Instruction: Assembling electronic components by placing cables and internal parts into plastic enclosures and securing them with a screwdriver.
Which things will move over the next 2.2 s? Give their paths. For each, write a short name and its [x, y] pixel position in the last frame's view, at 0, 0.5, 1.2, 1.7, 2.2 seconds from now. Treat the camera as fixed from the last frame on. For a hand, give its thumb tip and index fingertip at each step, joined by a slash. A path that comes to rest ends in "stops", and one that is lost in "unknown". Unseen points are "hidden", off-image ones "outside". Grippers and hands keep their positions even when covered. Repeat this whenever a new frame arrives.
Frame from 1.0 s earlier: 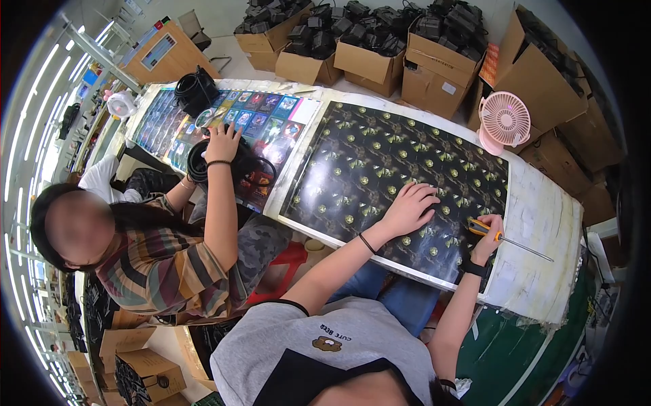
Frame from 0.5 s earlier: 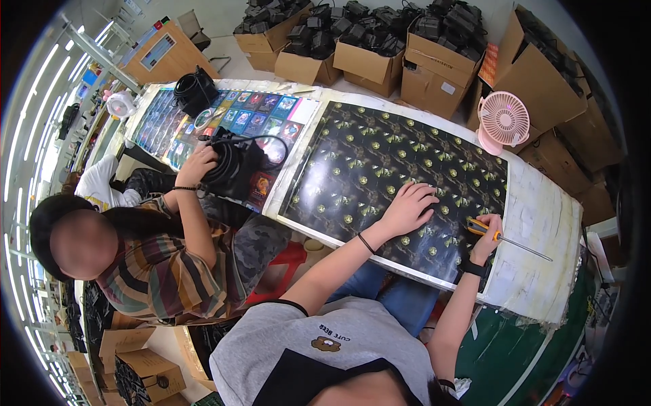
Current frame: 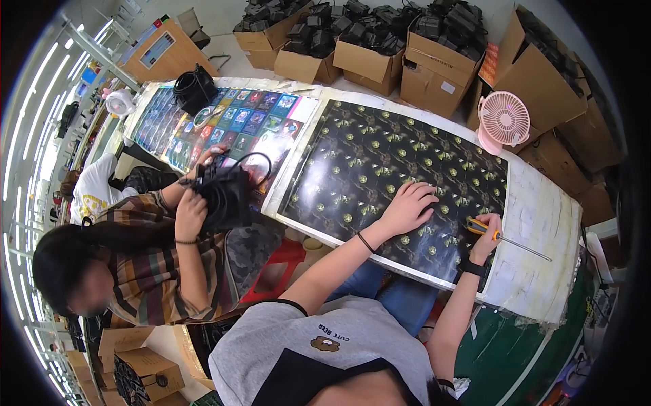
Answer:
orange-handled screwdriver: [505, 240] [493, 236] [495, 233] [550, 317] hidden
right hand: [495, 216]/[483, 222] [498, 234]/[489, 238] [497, 220]/[491, 220] [548, 277]/[549, 274] [544, 380]/[550, 375]

